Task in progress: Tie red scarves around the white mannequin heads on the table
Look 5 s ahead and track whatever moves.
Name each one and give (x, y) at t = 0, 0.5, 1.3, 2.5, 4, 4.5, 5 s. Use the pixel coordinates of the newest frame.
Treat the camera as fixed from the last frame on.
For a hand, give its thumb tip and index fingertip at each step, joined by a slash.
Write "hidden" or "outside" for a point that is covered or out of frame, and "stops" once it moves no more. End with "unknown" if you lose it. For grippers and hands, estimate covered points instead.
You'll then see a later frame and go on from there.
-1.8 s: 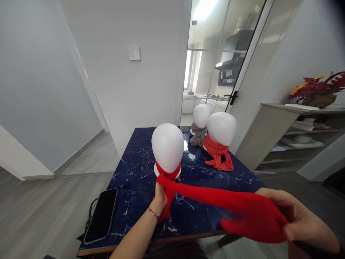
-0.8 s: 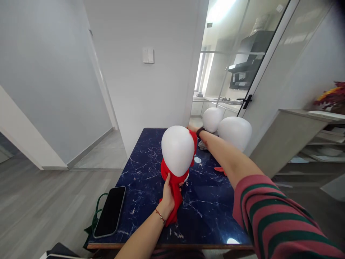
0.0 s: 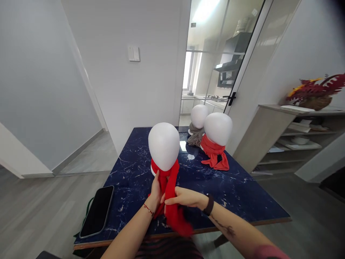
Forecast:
bright red scarf: (170, 184) (166, 189) (161, 189) (163, 181) (169, 185) (168, 182) (166, 180)
left hand: (161, 169)/(169, 169) (166, 180)/(165, 176) (156, 186)/(162, 183) (140, 191)/(140, 188) (163, 188)/(168, 175) (158, 186)/(167, 175) (157, 182)/(164, 176)
right hand: (167, 203)/(163, 203) (165, 185)/(164, 192) (163, 180)/(163, 186) (162, 187)/(163, 184) (165, 184)/(164, 181) (162, 184)/(164, 179) (163, 182)/(164, 176)

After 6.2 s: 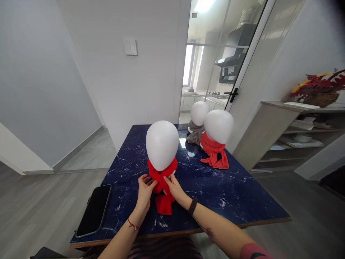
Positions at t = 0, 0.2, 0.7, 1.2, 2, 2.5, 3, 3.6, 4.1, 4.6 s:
bright red scarf: (162, 182) (162, 182) (162, 177) (162, 175) (159, 185) stops
left hand: (157, 179)/(148, 175) (158, 180)/(154, 178) (146, 177)/(147, 179) (143, 183)/(143, 187) (155, 176)/(154, 176) (158, 185)/(152, 176) (149, 177)/(151, 176) (153, 170)/(154, 172) (147, 172)/(148, 164) (151, 170)/(153, 166)

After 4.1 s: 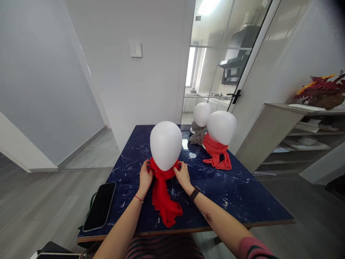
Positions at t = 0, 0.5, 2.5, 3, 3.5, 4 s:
bright red scarf: (162, 184) (163, 184) (264, 204) (247, 190) (244, 188) (246, 191)
white mannequin head: (166, 145) (166, 145) (266, 161) (244, 146) (243, 147) (246, 150)
left hand: (150, 171)/(152, 163) (154, 169)/(157, 166) (250, 206)/(235, 183) (236, 186)/(234, 171) (236, 189)/(233, 175) (227, 196)/(221, 179)
right hand: (175, 167)/(177, 165) (178, 166)/(177, 165) (276, 184)/(269, 184) (249, 167)/(245, 169) (252, 170)/(247, 173) (280, 188)/(273, 186)

